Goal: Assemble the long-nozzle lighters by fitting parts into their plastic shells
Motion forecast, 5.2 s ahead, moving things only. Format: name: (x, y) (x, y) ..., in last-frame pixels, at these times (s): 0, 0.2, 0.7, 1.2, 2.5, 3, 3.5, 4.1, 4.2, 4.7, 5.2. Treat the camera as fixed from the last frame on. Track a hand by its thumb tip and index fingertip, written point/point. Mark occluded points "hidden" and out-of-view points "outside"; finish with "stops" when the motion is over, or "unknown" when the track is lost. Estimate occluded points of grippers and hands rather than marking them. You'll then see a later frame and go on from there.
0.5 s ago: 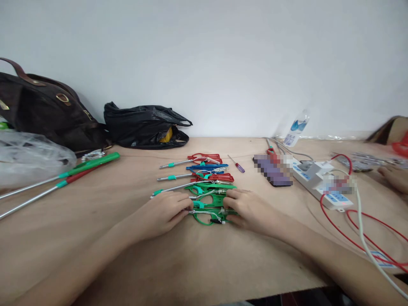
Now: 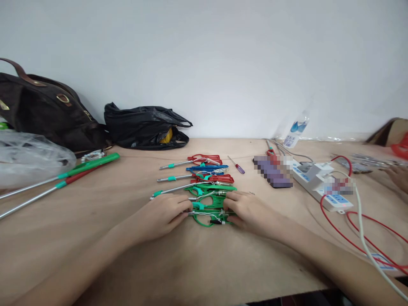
metal nozzle tube with teal collar: (193, 199) (193, 199) (193, 199) (192, 200) (189, 207) (190, 204) (176, 199) (176, 199) (176, 199) (157, 199) (157, 198)
left hand: (186, 211)/(189, 218) (188, 211)/(189, 217) (187, 211)/(189, 217) (186, 209)/(187, 216) (185, 206)/(187, 211) (186, 205)/(187, 208) (185, 217)/(186, 224) (187, 216)/(197, 217) (187, 215)/(197, 215) (188, 211)/(196, 213) (189, 210)/(194, 213)
right hand: (229, 216)/(228, 214) (231, 215)/(227, 215) (226, 211)/(225, 215) (227, 210)/(226, 214) (223, 216)/(217, 215) (222, 216)/(217, 214) (224, 221)/(218, 222) stops

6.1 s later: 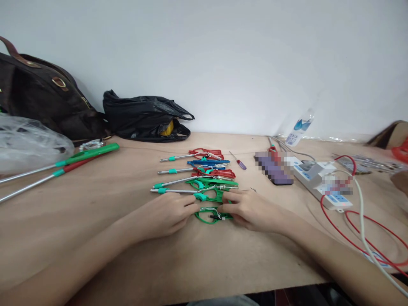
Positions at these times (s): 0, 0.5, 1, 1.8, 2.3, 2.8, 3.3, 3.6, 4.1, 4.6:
left hand: (187, 212)/(196, 216) (187, 212)/(210, 211) stops
right hand: (232, 212)/(218, 215) (227, 213)/(217, 214) (224, 212)/(217, 212) (220, 218)/(220, 215) (220, 215)/(221, 217) (220, 217)/(220, 218) stops

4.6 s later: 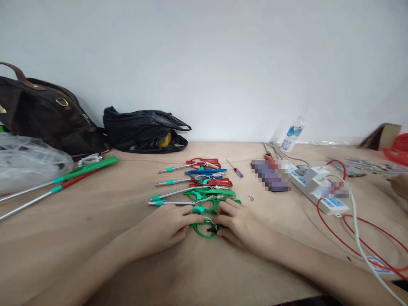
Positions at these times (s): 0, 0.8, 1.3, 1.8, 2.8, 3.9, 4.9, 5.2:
left hand: (182, 226)/(207, 223) (181, 226)/(208, 224) (185, 224)/(199, 222) (186, 224)/(199, 223) (186, 225)/(205, 222) unknown
right hand: (218, 231)/(211, 226) (218, 231)/(213, 227) (220, 232)/(215, 227) (219, 232)/(206, 220) (219, 231)/(214, 226) (215, 231)/(216, 231) stops

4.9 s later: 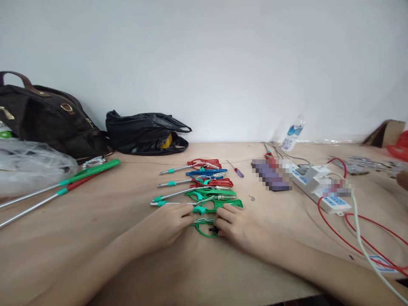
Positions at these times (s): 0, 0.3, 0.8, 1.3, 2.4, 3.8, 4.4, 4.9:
teal plastic trigger: (200, 210) (200, 210) (200, 210) (200, 210) hidden (203, 209) (210, 220) (210, 224)
left hand: (189, 220)/(195, 226) (187, 219)/(195, 225) (187, 216)/(191, 224) (188, 207)/(200, 208) (214, 225)/(208, 228) (200, 207)/(205, 210) (208, 216)/(210, 222) (206, 218)/(206, 226)
right hand: (216, 229)/(218, 230) (217, 230)/(218, 228) (218, 224)/(218, 223) (222, 225)/(221, 225) (223, 222)/(223, 226) (224, 221)/(223, 226) stops

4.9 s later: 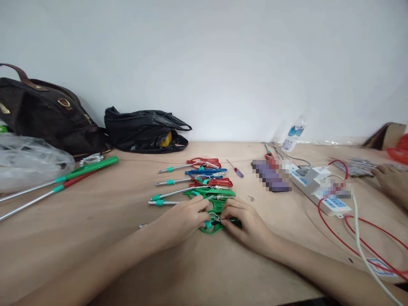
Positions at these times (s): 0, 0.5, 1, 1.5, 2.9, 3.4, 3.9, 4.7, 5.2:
left hand: (205, 219)/(204, 227) (209, 218)/(211, 222) (208, 218)/(210, 222) (209, 218)/(211, 222) (211, 219)/(212, 224) (211, 218)/(212, 223) (211, 219)/(212, 224) (210, 218)/(215, 223) (205, 212)/(214, 220)

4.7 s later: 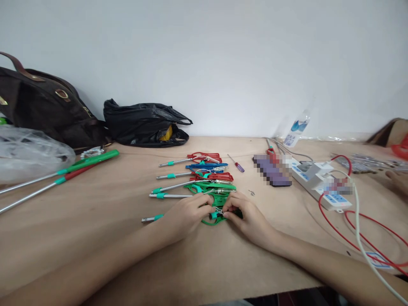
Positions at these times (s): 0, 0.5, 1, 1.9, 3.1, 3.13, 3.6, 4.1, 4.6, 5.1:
left hand: (209, 211)/(215, 216) (204, 205)/(214, 213) (204, 207)/(213, 214) (214, 222)/(209, 220) (204, 210)/(207, 218) (203, 210)/(207, 218) (200, 206)/(207, 211) unknown
right hand: (226, 212)/(226, 217) (226, 211)/(226, 216) (227, 211)/(227, 215) (226, 215)/(228, 223) (222, 221)/(215, 217) (221, 221)/(215, 217) (223, 222)/(217, 217) (221, 221)/(216, 218) (231, 201)/(229, 200) (240, 201)/(231, 203)

